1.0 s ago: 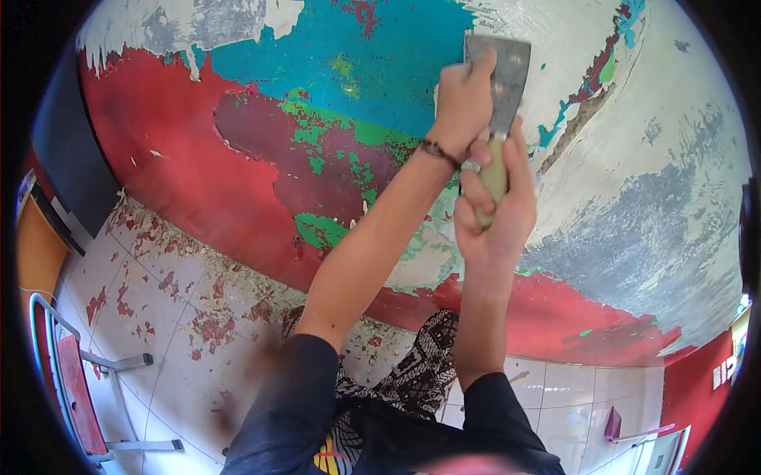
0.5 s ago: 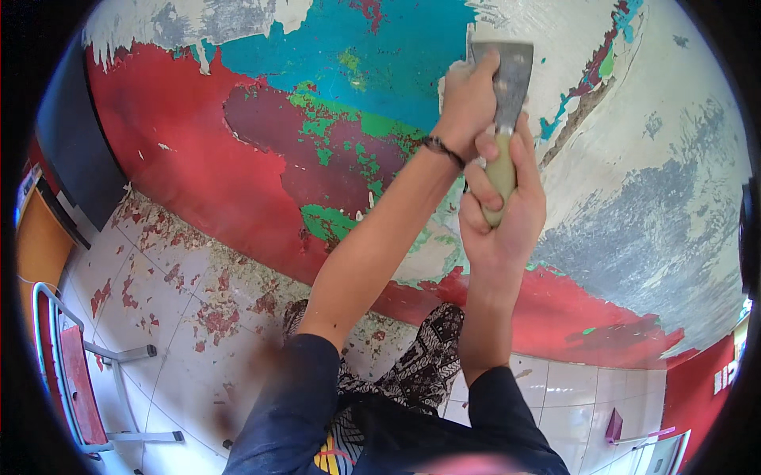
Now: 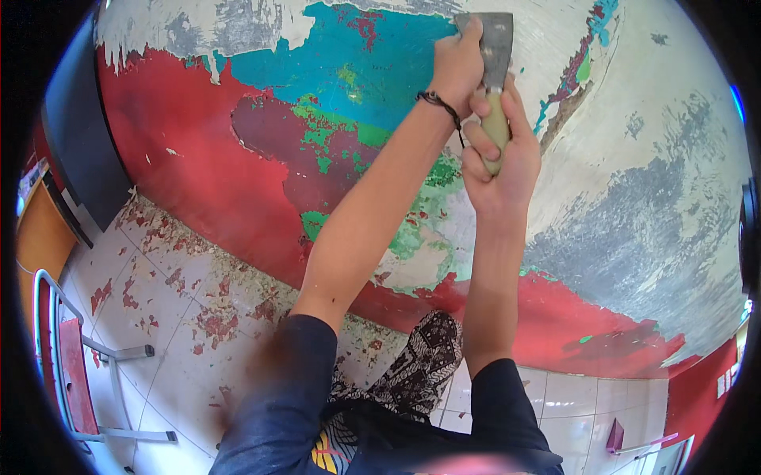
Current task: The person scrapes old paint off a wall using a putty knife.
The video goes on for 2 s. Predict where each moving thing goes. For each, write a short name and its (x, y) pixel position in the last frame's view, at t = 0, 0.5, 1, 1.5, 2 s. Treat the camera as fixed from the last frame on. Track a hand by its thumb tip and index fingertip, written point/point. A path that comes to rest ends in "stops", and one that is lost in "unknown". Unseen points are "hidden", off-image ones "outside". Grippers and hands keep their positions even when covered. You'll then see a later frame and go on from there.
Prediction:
putty knife with pale green handle: (495, 91) (368, 330) (381, 314) (377, 305) (372, 327)
left hand: (476, 29)/(497, 57) (353, 330)/(361, 333) (344, 349)/(349, 347) (260, 328)/(262, 323) (274, 380)/(269, 377)
right hand: (510, 108)/(499, 79) (372, 334)/(369, 333) (383, 320)/(383, 309) (381, 313)/(382, 310) (370, 332)/(372, 327)

